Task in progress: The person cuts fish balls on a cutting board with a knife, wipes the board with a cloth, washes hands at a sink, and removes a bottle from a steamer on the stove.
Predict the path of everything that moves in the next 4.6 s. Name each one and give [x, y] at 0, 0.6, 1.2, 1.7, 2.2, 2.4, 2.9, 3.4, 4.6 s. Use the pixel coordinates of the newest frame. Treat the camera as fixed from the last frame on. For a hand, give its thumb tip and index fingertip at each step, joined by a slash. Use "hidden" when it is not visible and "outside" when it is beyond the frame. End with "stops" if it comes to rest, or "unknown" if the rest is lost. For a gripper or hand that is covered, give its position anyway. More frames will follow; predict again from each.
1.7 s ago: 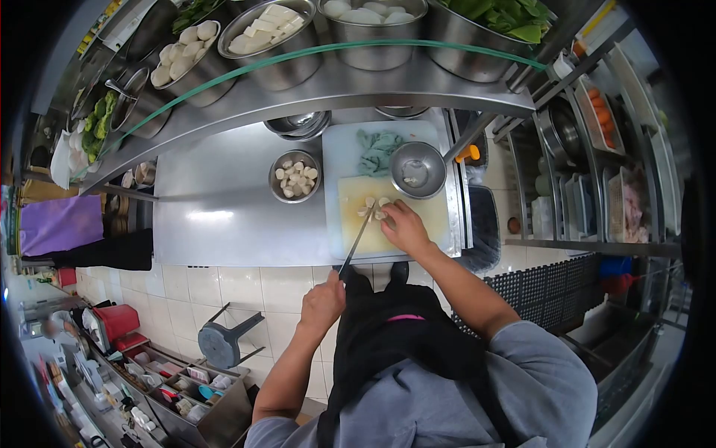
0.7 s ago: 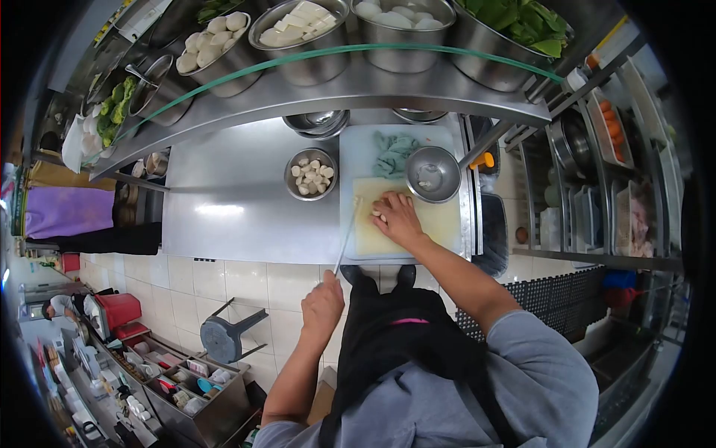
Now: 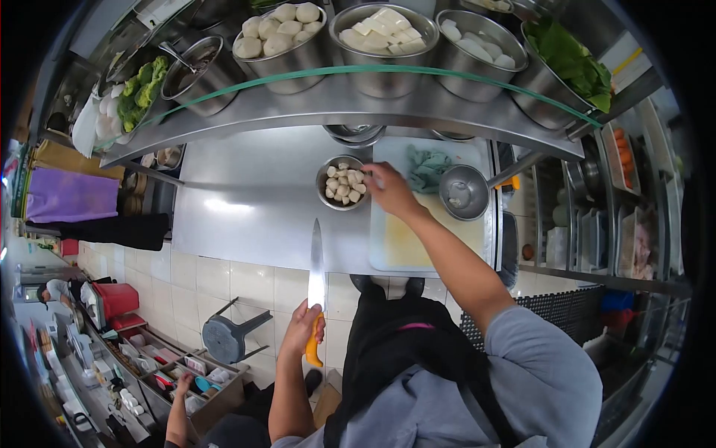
knife with orange handle: [317, 289] [332, 264] [372, 251] [440, 225] [456, 220] [442, 230] stops
green cloth: [425, 168] [425, 168] [425, 168] [425, 168] [425, 168] [425, 168] [385, 198] [314, 232] [306, 235]
small steel bowl: [463, 192] [463, 192] [533, 234] [562, 257] [558, 265] [538, 259] [419, 141] [354, 134] [263, 197]
medium steel bowl: [354, 131] hidden hidden hidden hidden hidden hidden hidden [265, 196]
large steel bowl: [355, 137] [355, 137] [355, 137] [355, 137] [355, 137] [355, 137] [355, 137] [355, 137] [269, 200]
left hand: [319, 307]/[322, 309] [332, 282]/[329, 287] [370, 273]/[364, 275] [431, 251]/[431, 238] [444, 245]/[453, 232] [454, 197]/[460, 181] [387, 200]/[379, 193] [307, 224]/[298, 217] [246, 202]/[245, 196]
right hand: [363, 183]/[364, 173] [465, 200]/[468, 196] [538, 253]/[535, 259] [552, 275]/[554, 277] [553, 284]/[551, 287] [543, 278]/[541, 276] [446, 147]/[447, 151] [385, 149]/[386, 151] [293, 188]/[297, 190]

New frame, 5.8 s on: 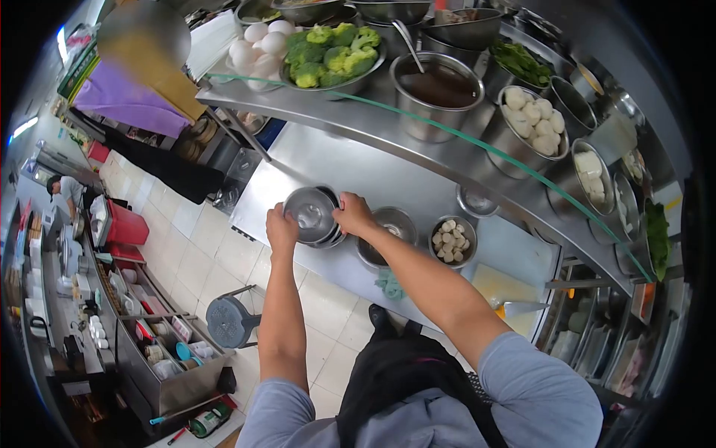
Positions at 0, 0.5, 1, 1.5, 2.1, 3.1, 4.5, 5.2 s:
steel bowl of cut fish balls: [452, 242] [452, 242] [452, 242] [452, 242] [452, 242] [469, 248] [129, 179] hidden
small steel bowl: [309, 214] [320, 215] [325, 220] [325, 220] [325, 220] [277, 260] [137, 250] [109, 183]
medium steel bowl: [322, 221] [390, 227] [401, 223] [436, 197] [431, 191] hidden hidden hidden
large steel bowl: [387, 237] [387, 237] [400, 227] [436, 202] [439, 196] stops
small steel bowl: [478, 200] [478, 200] [476, 204] [439, 194] [426, 185] [448, 194] stops
left hand: [287, 213]/[282, 205] [298, 210]/[291, 211] [382, 236]/[370, 226] [413, 199]/[407, 192] [418, 187]/[408, 174] [262, 267]/[260, 262] [130, 255]/[130, 256] [104, 187]/[104, 187]
right hand: [335, 214]/[340, 212] [409, 221]/[421, 222] [491, 192]/[502, 188] [461, 178]/[469, 174] [455, 175]/[453, 177] [466, 266]/[460, 266] [127, 179]/[129, 178] [157, 148]/[163, 151]

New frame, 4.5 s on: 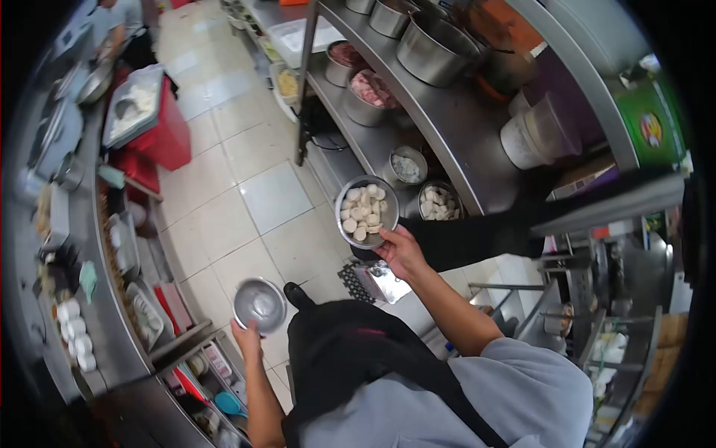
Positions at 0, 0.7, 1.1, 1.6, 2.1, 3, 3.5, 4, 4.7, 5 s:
small steel bowl: [258, 306] [225, 91] [269, 29] hidden hidden hidden hidden hidden hidden hidden
left hand: [252, 320]/[246, 317] [211, 90]/[208, 89] [257, 30]/[250, 32] [310, 75]/[315, 77] [334, 193]/[335, 196] [518, 434]/[515, 433] [602, 419]/[607, 414] unknown
right hand: [383, 230]/[380, 223] [461, 232]/[450, 230] [360, 200]/[362, 210] [214, 247]/[214, 249] [315, 343]/[315, 343] [314, 414]/[313, 410] outside unknown

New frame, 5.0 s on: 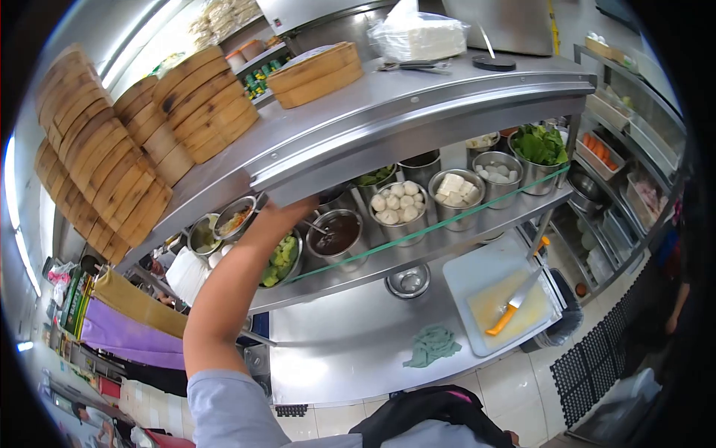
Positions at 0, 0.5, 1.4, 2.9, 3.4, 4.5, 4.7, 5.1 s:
knife with orange handle: [515, 302] [515, 302] [515, 302] [515, 302] [515, 302] [427, 346] [422, 356] [422, 372]
green cloth: [432, 346] [432, 346] [432, 346] [359, 326] [321, 358] [498, 314] [481, 300] [506, 284]
steel bowl of yellow slices: hidden [270, 200] [288, 195] [316, 173] hidden hidden hidden hidden
left hand: [312, 189]/[311, 177] [322, 192]/[322, 179] [274, 212]/[271, 206] [360, 337]/[359, 325] [326, 359]/[324, 352] [422, 382]/[417, 369] [419, 392]/[415, 381] [419, 406]/[411, 396]
right hand: [491, 442]/[496, 433] [509, 409]/[506, 409] [504, 411]/[501, 409] [498, 409]/[496, 409] [465, 386]/[462, 386] [497, 313]/[497, 301] [483, 313]/[482, 302] [507, 288]/[504, 278]

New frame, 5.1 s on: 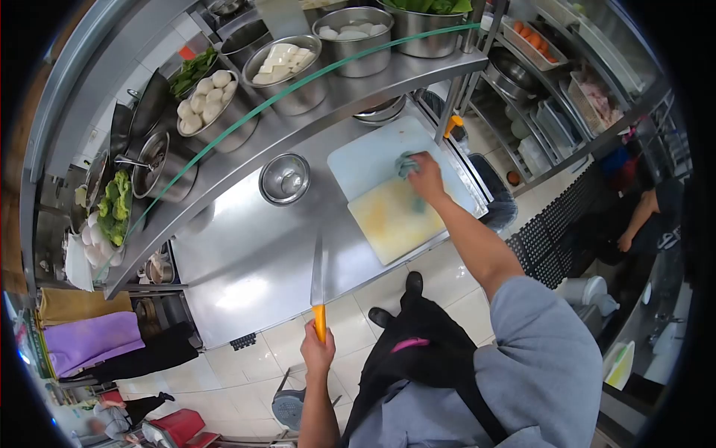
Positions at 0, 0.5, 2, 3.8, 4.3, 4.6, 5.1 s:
knife with orange handle: [318, 291] [309, 241] [308, 250] [407, 198] hidden hidden hidden
green cloth: [409, 172] [383, 161] [405, 153] [478, 194] [462, 222] [595, 288] [659, 301]
left hand: [326, 330]/[315, 320] [367, 262]/[348, 243] [313, 288]/[301, 272] [379, 180]/[372, 170] [449, 216]/[442, 202] [561, 297]/[570, 280] [619, 265]/[618, 264]
right hand: [409, 179]/[404, 166] [393, 164]/[382, 159] [414, 165]/[403, 158] [466, 203]/[466, 193] [526, 241]/[517, 236] [582, 270]/[569, 260] [655, 294]/[650, 294]

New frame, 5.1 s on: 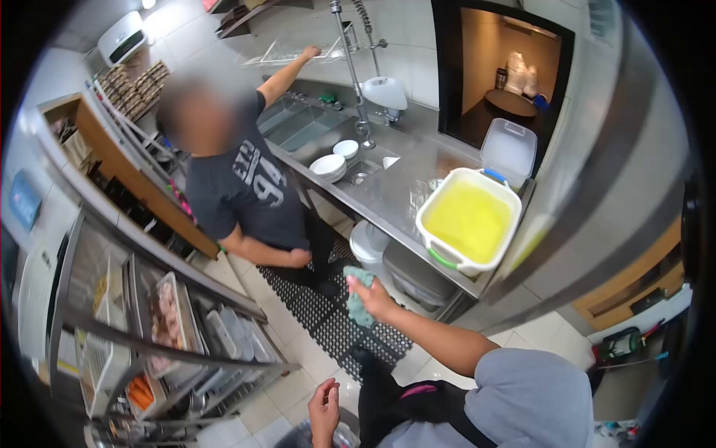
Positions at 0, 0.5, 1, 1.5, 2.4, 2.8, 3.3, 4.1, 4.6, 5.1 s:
green cloth: [359, 296] [389, 175] [401, 122] [388, 134] [368, 177] [369, 170] [370, 174] [355, 161] [364, 166] hidden
left hand: [333, 389]/[331, 381] [330, 179]/[334, 179] [348, 170]/[350, 174] [357, 169]/[360, 171] [363, 154]/[361, 153] [367, 158]/[370, 159] [363, 160]/[368, 161] [346, 136]/[349, 138] [365, 158]/[371, 159] [366, 161]/[371, 162]
right hand: [350, 277]/[352, 290] [392, 164]/[392, 166] [396, 118]/[402, 124] [384, 133]/[390, 135] [371, 166]/[377, 173] [377, 155]/[374, 159] [371, 168]/[373, 168] [373, 164]/[377, 165] [361, 164]/[367, 162] [359, 167]/[361, 167]

